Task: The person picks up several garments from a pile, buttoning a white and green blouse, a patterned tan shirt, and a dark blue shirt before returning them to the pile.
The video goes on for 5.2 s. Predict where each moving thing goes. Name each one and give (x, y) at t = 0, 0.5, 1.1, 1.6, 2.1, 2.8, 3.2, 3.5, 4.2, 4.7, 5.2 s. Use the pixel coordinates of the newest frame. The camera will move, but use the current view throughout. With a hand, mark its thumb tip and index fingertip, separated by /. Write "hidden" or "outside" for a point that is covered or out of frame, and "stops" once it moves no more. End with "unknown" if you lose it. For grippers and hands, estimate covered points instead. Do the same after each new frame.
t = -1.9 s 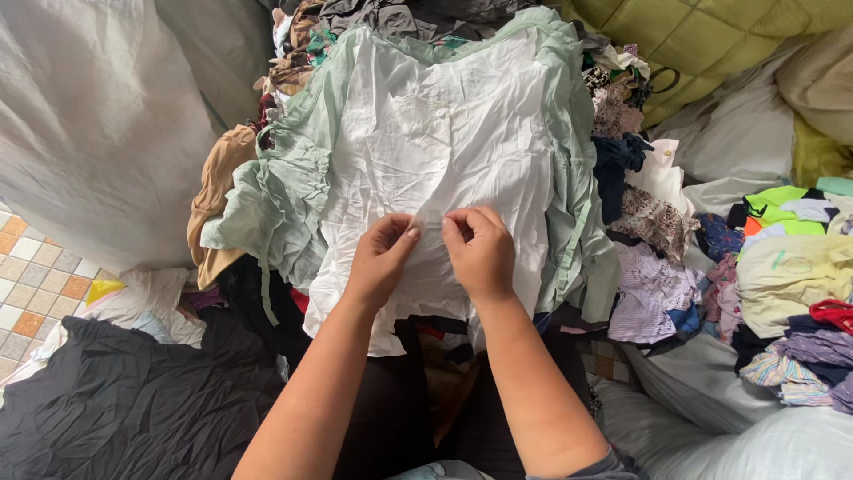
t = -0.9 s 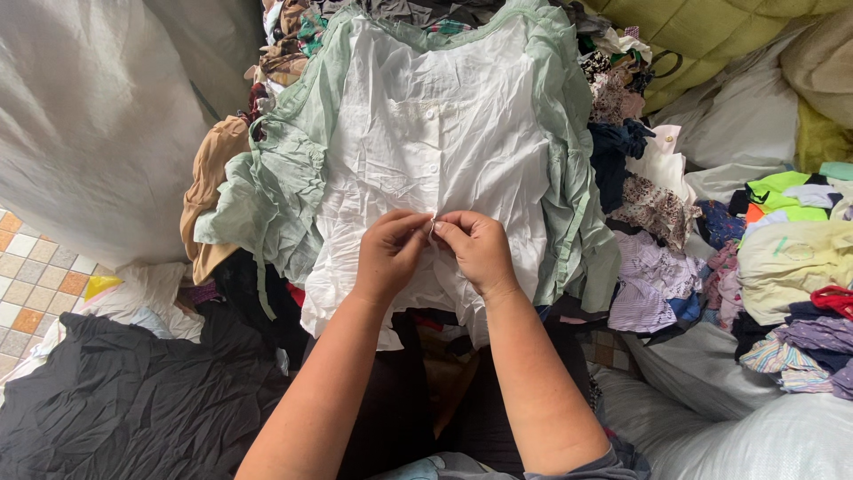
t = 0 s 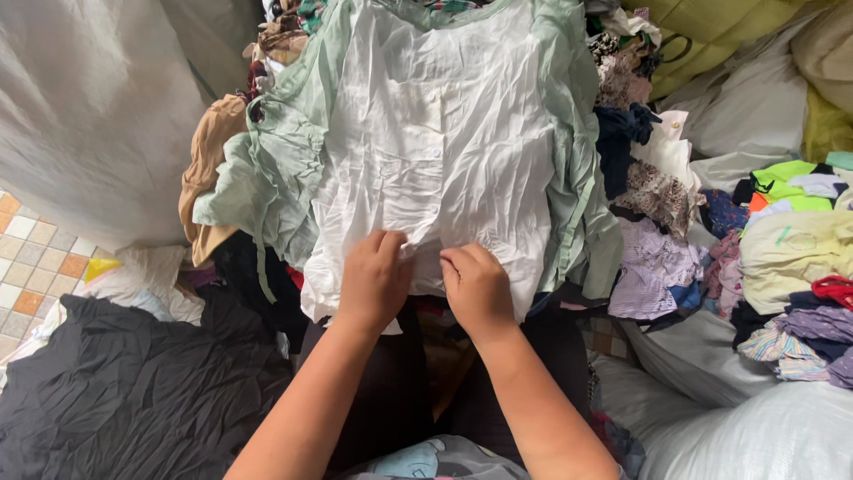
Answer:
white and green blouse: (433, 147) (432, 164) (432, 168) (427, 166) (425, 165) (428, 165) (426, 181) (426, 190) (430, 190) stops
left hand: (407, 257)/(403, 241) (409, 275)/(410, 271) (415, 281)/(412, 273) (422, 278)/(419, 271) (414, 306)/(390, 272) (361, 316)/(362, 317) (386, 341)/(387, 335) (400, 358)/(396, 347) (409, 353)/(402, 341) (412, 345)/(413, 352) (417, 341)/(409, 332)
right hand: (443, 259)/(442, 257) (425, 272)/(429, 275) (427, 275)/(424, 282) (424, 266)/(421, 274) (443, 265)/(442, 259) (426, 296)/(428, 292) (410, 332)/(415, 334) (407, 346)/(410, 353) (416, 343)/(414, 352) (422, 334)/(416, 344) (421, 325)/(411, 335)

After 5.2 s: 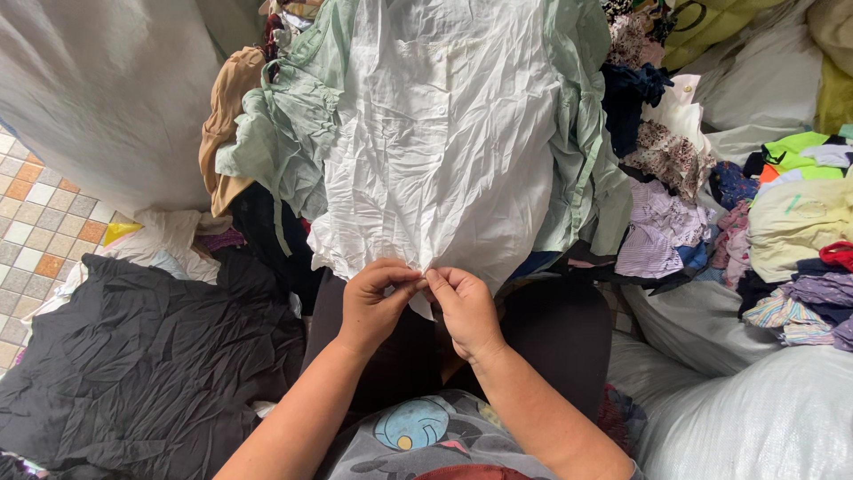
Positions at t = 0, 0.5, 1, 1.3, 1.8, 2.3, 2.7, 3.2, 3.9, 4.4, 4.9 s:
white and green blouse: (440, 125) (443, 126) (441, 127) (444, 122) (451, 131) (421, 127) (403, 139) (399, 136) (408, 137) stops
left hand: (425, 280)/(417, 270) (428, 284)/(428, 279) (434, 292)/(422, 278) (398, 254)/(398, 251) (274, 167)/(262, 158) (170, 178)/(175, 178) (202, 214)/(211, 222) (365, 294)/(365, 311) (363, 247)/(361, 261) (406, 236)/(391, 214) (346, 248)/(357, 255)
right hand: (429, 268)/(420, 277) (436, 269)/(427, 277) (435, 263)/(431, 275) (450, 248)/(454, 253) (798, 175)/(784, 185) (348, 334)/(355, 309) (552, 231)/(551, 222) (376, 298)/(383, 289) (387, 242)/(384, 248) (389, 278)/(382, 286) (388, 308)/(370, 298)

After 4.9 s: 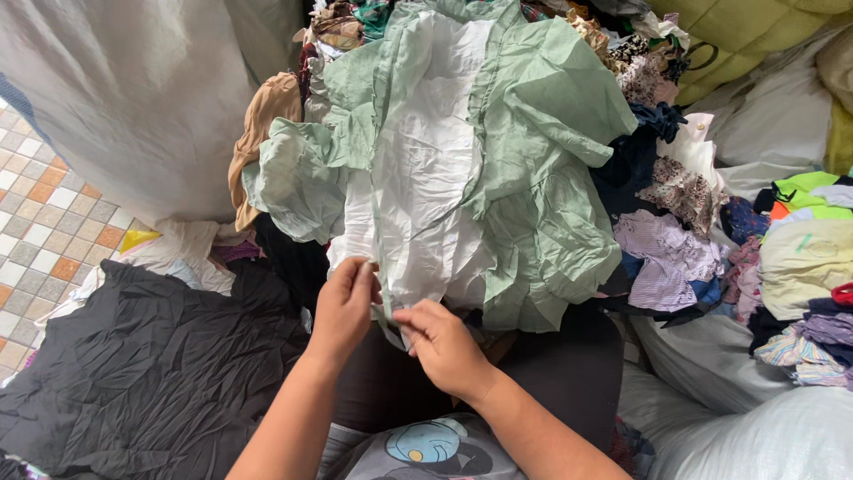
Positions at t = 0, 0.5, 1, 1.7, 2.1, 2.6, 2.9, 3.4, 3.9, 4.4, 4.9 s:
white and green blouse: (437, 167) (439, 167) (440, 163) (437, 167) (454, 175) (444, 175) (437, 174) (442, 171) (439, 170) (440, 165) (460, 158)
left hand: (369, 268)/(378, 274) (381, 261)/(385, 274) (402, 256)/(407, 265) (414, 252)/(420, 259) (320, 194)/(326, 203) (381, 259)/(367, 248) (357, 170)/(378, 178) (418, 180)/(415, 165) (412, 172)/(409, 169) (431, 194)/(420, 180) (418, 150)/(400, 120)
right hand: (406, 329)/(389, 318) (411, 264)/(409, 260) (417, 254)/(454, 213) (447, 252)/(449, 253) (640, 140)/(648, 134) (497, 193)/(499, 187) (449, 142)/(440, 141) (417, 182)/(435, 161) (415, 199)/(415, 197) (437, 194)/(433, 156) (557, 99)/(576, 86)

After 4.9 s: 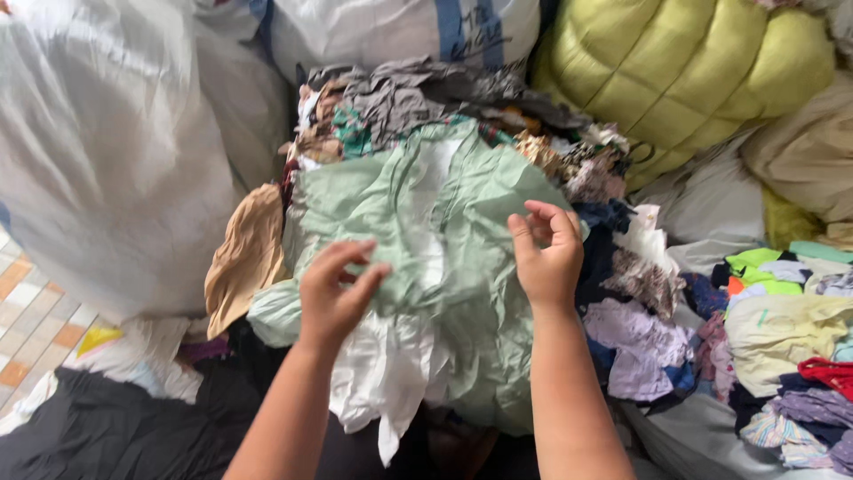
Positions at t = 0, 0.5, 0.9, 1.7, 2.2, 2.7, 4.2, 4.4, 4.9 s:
white and green blouse: (429, 273) (473, 260) (491, 287) (447, 277) (443, 285) outside outside stops
patterned tan shirt: (536, 151) (536, 151) (536, 151) (536, 151) (536, 151) (536, 151) (536, 151) (536, 151) (484, 229)
left hand: (390, 268)/(373, 242) (370, 139)/(368, 128) (223, 79)/(204, 56) (311, 267)/(273, 253) (338, 382)/(337, 374) outside outside outside/(366, 460) (424, 394)/(427, 367)
right hand: (513, 217)/(528, 206) (678, 221)/(674, 207) (823, 175)/(808, 198) (582, 290)/(596, 279) (509, 410)/(511, 400) (267, 399)/(266, 376) (384, 387)/(381, 379) (459, 336)/(455, 329) (499, 279)/(484, 270)

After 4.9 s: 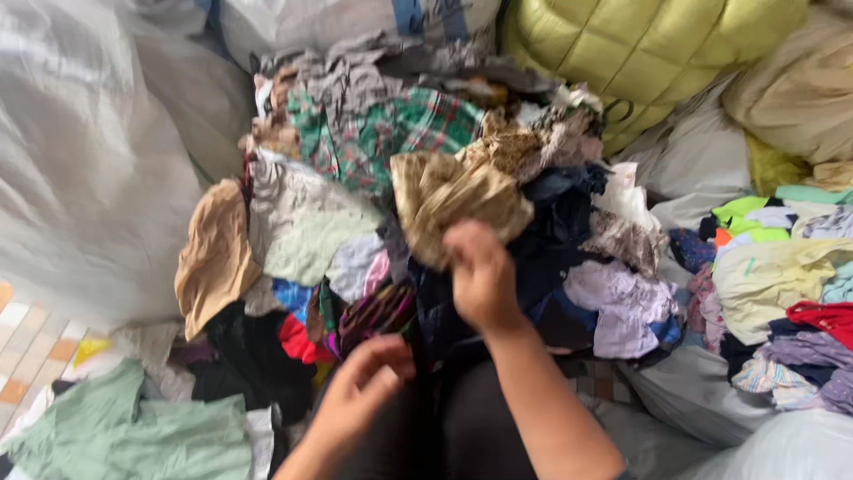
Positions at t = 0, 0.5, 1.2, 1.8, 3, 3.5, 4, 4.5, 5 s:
patterned tan shirt: (460, 200) (451, 361) (399, 405) (430, 359) (417, 329) (398, 374) (394, 337) (425, 313) (421, 314)
left hand: (396, 372)/(400, 345) outside/(436, 431) (200, 444)/(136, 450) (306, 357)/(271, 311) (278, 324)/(277, 328) (175, 373)/(174, 347) (58, 206)/(51, 214) (394, 373)/(374, 357) (361, 297)/(353, 299)
right hand: (461, 250)/(446, 243) (488, 357)/(494, 329) (662, 358)/(663, 356) (567, 336)/(574, 328) (456, 365)/(457, 335) (603, 374)/(588, 327) (738, 193)/(728, 202) (448, 373)/(467, 336) (447, 291)/(448, 284)

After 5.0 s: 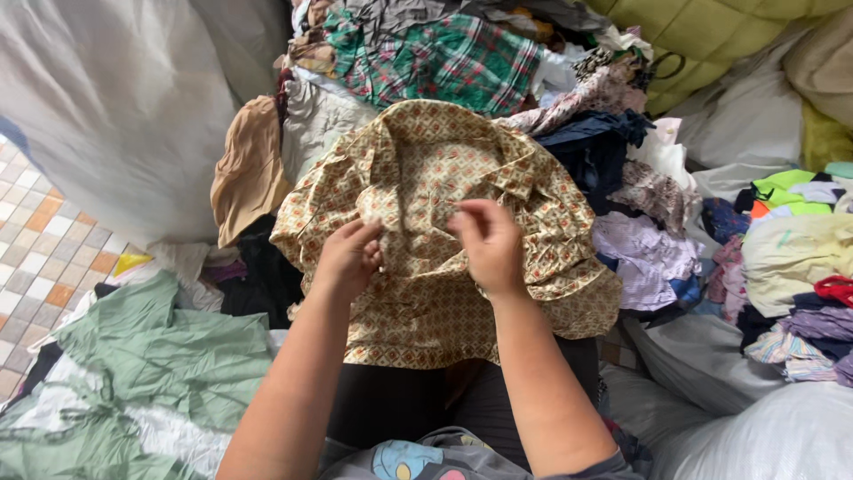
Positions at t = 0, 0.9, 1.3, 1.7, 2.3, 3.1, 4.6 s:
patterned tan shirt: (437, 240) (417, 236) (414, 238) (412, 235) (413, 236) (414, 237) (486, 214)
left hand: (381, 221)/(373, 225) (391, 264)/(381, 263) (391, 285)/(382, 281) (385, 280)/(386, 278) (400, 298)/(397, 281) (409, 294)/(407, 288) (246, 94)/(213, 44)
right hand: (465, 218)/(467, 211) (440, 249)/(437, 243) (428, 269)/(430, 263) (406, 287)/(409, 287) (406, 280)/(409, 285) (414, 284)/(412, 292) outside

